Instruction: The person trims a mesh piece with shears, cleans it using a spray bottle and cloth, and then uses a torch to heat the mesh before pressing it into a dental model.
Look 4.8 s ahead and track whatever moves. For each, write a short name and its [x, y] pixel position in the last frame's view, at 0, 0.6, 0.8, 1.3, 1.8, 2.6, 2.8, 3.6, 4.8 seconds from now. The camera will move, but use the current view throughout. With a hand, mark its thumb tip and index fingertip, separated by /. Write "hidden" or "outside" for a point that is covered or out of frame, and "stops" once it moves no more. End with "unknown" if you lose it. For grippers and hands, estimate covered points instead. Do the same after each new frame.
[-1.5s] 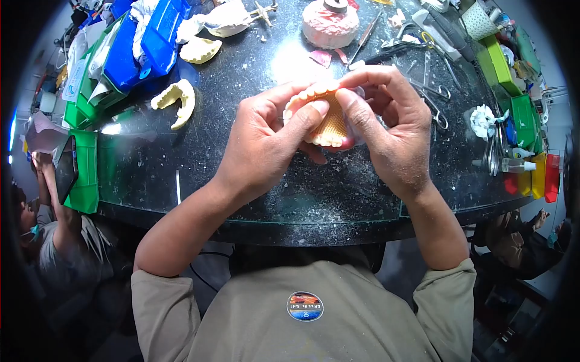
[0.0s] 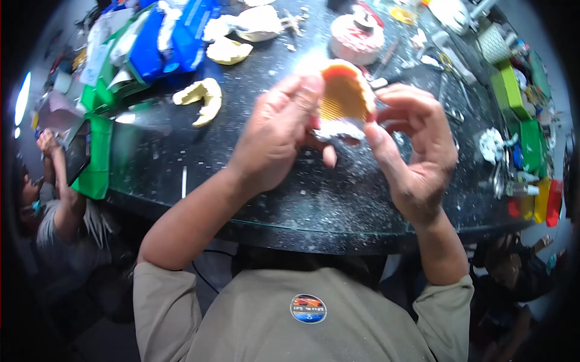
pink wax denture with gold mesh on a plaster model: [342, 101] [336, 99] [335, 106] [336, 126] [350, 131] [349, 139] [347, 137] [344, 137] [351, 142]
left hand: [318, 86]/[340, 81] [333, 105]/[326, 71] [334, 100]/[327, 67] [345, 118]/[345, 124] [353, 129]/[357, 97] [331, 132]/[346, 117] [328, 132]/[345, 116] [319, 121]/[331, 114] [331, 119]/[337, 111]
right hand: [370, 132]/[386, 100] [316, 175]/[332, 64] [216, 216]/[163, 74] [173, 237]/[108, 110] [365, 128]/[365, 84] [365, 124]/[358, 117] [364, 122]/[356, 117] [364, 123]/[352, 122] [377, 125]/[360, 115]

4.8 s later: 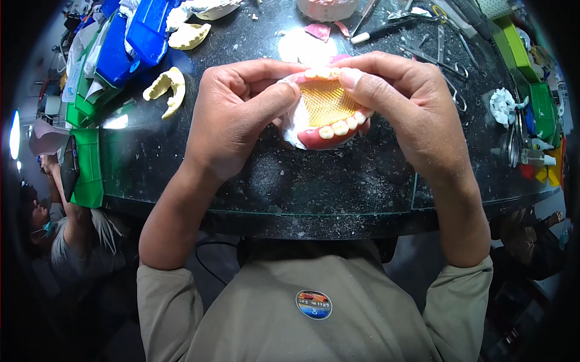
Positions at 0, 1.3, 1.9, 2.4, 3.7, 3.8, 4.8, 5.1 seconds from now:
pink wax denture with gold mesh on a plaster model: [324, 107] [330, 106] [325, 102] [318, 56] [297, 87] [299, 87] [298, 98] [317, 99]
left hand: [293, 82]/[306, 73] [296, 89]/[308, 69] [289, 80]/[303, 65] [271, 57]/[285, 38] [305, 79]/[300, 56] [307, 80]/[303, 56] [303, 81]/[307, 74] [308, 83]/[315, 74]
right hand: [351, 80]/[331, 73] [329, 100]/[317, 79] [327, 90]/[314, 76] [381, 49]/[344, 34] [335, 95]/[316, 56] [337, 93]/[317, 58] [322, 97]/[316, 67] [335, 79]/[326, 50]

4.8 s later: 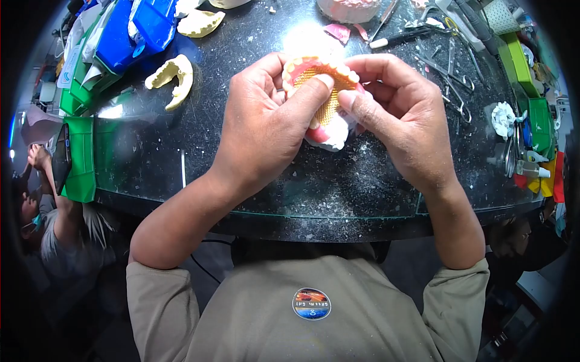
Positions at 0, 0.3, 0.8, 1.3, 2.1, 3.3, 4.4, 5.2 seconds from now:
pink wax denture with gold mesh on a plaster model: [323, 100] [342, 102] [341, 100] [345, 97] [333, 96] [332, 46] [315, 55] [314, 59]
left hand: [332, 83]/[332, 76] [337, 86]/[339, 76] [337, 81]/[341, 80] [338, 82]/[341, 69] [337, 82]/[335, 67] [266, 23]/[310, 17] [307, 69]/[316, 36] [304, 68]/[315, 49]
right hand: [349, 100]/[342, 69] [364, 85]/[355, 54] [367, 84]/[371, 57] [371, 82]/[365, 57] [394, 72]/[364, 54] [379, 84]/[383, 41] [352, 106]/[362, 73] [344, 114]/[355, 80]

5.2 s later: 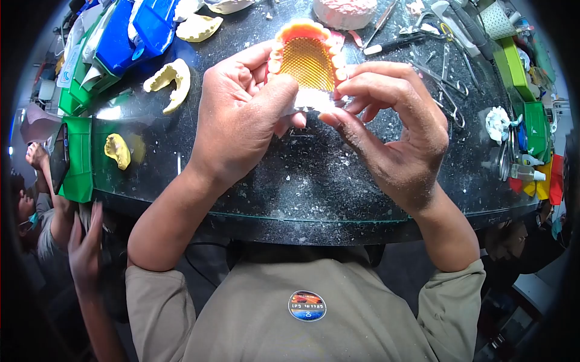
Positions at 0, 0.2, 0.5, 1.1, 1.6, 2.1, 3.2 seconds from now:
pink wax denture with gold mesh on a plaster model: [307, 66] [308, 67] [330, 90] [336, 101] [336, 102] stops
left hand: [297, 75]/[309, 56] [298, 75]/[311, 56] [322, 101]/[331, 60] [329, 109]/[336, 71] [328, 106]/[335, 74] [330, 103]/[337, 77] [328, 105]/[330, 74]
right hand: [336, 119]/[346, 86] [336, 121]/[351, 80] [345, 101]/[353, 62] [344, 104]/[342, 85] [341, 103]/[338, 85] [340, 99]/[338, 85] [345, 103]/[340, 85]

